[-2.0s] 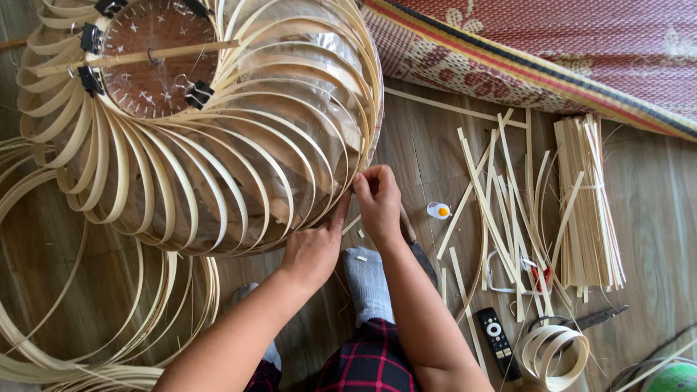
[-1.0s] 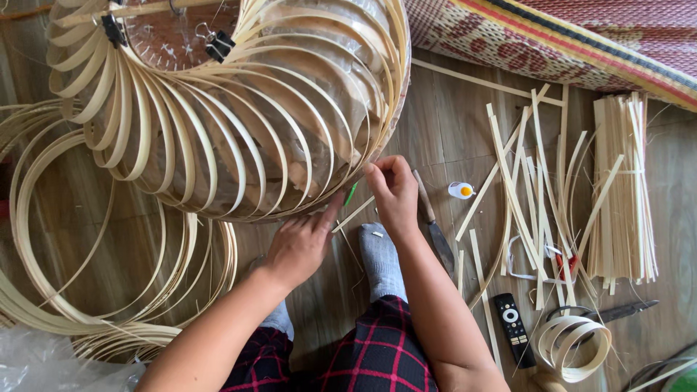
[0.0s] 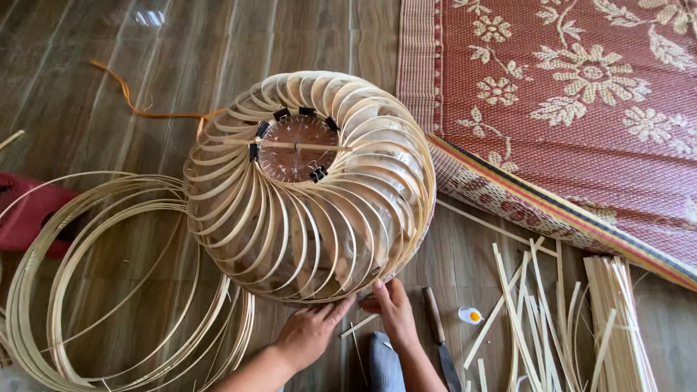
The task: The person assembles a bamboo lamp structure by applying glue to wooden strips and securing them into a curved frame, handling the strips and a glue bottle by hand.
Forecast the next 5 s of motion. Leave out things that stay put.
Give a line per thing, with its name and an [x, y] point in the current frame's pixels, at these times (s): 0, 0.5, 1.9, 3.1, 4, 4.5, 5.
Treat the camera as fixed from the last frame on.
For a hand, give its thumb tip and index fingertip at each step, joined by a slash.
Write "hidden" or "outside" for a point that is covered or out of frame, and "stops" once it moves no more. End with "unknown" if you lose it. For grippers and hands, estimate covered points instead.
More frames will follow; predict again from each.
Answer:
round bamboo lamp frame: [310, 183] [310, 166] [304, 172] [310, 179] [326, 177] [338, 171] [345, 173]
left hand: [326, 318]/[350, 292] [358, 306]/[376, 277] [344, 300]/[361, 269] [314, 309]/[336, 283] [310, 311]/[325, 285] [306, 311]/[312, 284] [307, 313]/[306, 280]
right hand: [381, 283]/[375, 285] [411, 259]/[418, 248] [377, 268]/[384, 273] [355, 277]/[355, 283] [345, 294]/[335, 283] [341, 295]/[325, 283] [336, 303]/[323, 282]

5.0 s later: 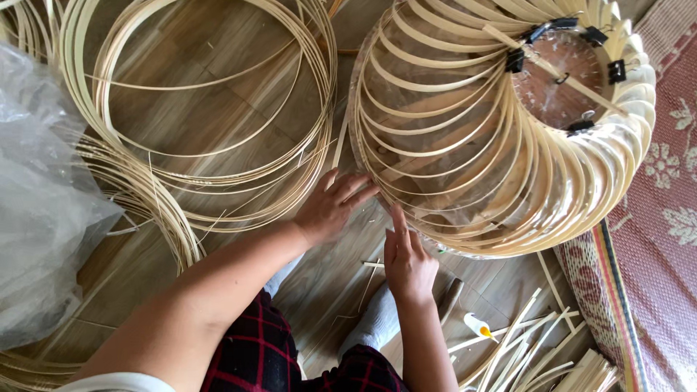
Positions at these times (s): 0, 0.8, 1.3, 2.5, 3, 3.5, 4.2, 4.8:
round bamboo lamp frame: [503, 122] [497, 125] [498, 131] [504, 102] [520, 93] [492, 115] [486, 118] [490, 123]
small glue bottle with yellow nozzle: [477, 326] [477, 326] [477, 326] [477, 326] [517, 307] [551, 304] [538, 300] [512, 293]
left hand: [349, 212]/[378, 187] [343, 204]/[367, 176] [339, 203]/[369, 180] [353, 180]/[381, 158] [358, 185]/[389, 156] [345, 185]/[376, 154] [347, 183]/[378, 152] [355, 184]/[386, 154]
right hand: [392, 232]/[400, 206] [373, 221]/[380, 186] [367, 216]/[380, 183] [473, 332]/[501, 345] [506, 300]/[530, 310] [554, 301]/[563, 305] [548, 296]/[554, 302] [524, 292]/[530, 297]

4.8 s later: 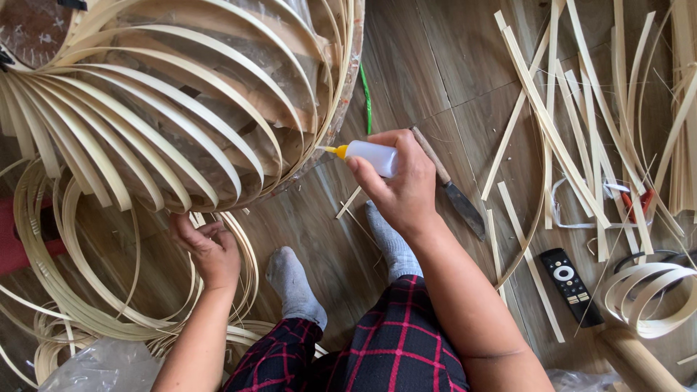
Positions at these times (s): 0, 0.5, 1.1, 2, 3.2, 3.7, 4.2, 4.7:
round bamboo lamp frame: [169, 82] [172, 79] [176, 10] [123, 18] [177, 99] stops
small glue bottle with yellow nozzle: [368, 157] [364, 164] [383, 152] [378, 139] [382, 135] [386, 136] [375, 152] [362, 169]
left hand: [220, 231]/[181, 207] [218, 229]/[180, 204] [219, 221]/[179, 199] [203, 200]/[213, 182] [305, 386]/[319, 354] [318, 387]/[328, 341] [312, 390]/[337, 344] outside/[335, 344]
right hand: [353, 160]/[376, 144] [345, 169]/[368, 152] [372, 169]/[372, 150] [369, 166]/[362, 122] [372, 137]/[394, 119] [374, 137]/[396, 122] [361, 153]/[381, 138] [345, 175]/[363, 156]

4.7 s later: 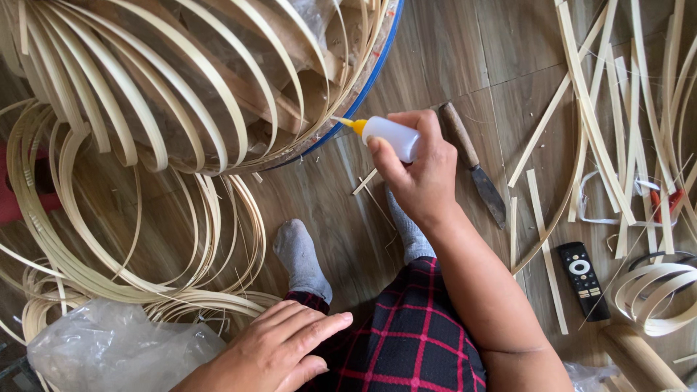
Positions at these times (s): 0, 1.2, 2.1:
small glue bottle with yellow nozzle: [388, 137] [330, 164] [526, 89]
left hand: [322, 369]/[346, 314] [319, 370]/[338, 315] [334, 330]/[349, 295]
right hand: [373, 138]/[394, 120] [319, 177]/[336, 145] [504, 109]/[525, 88]

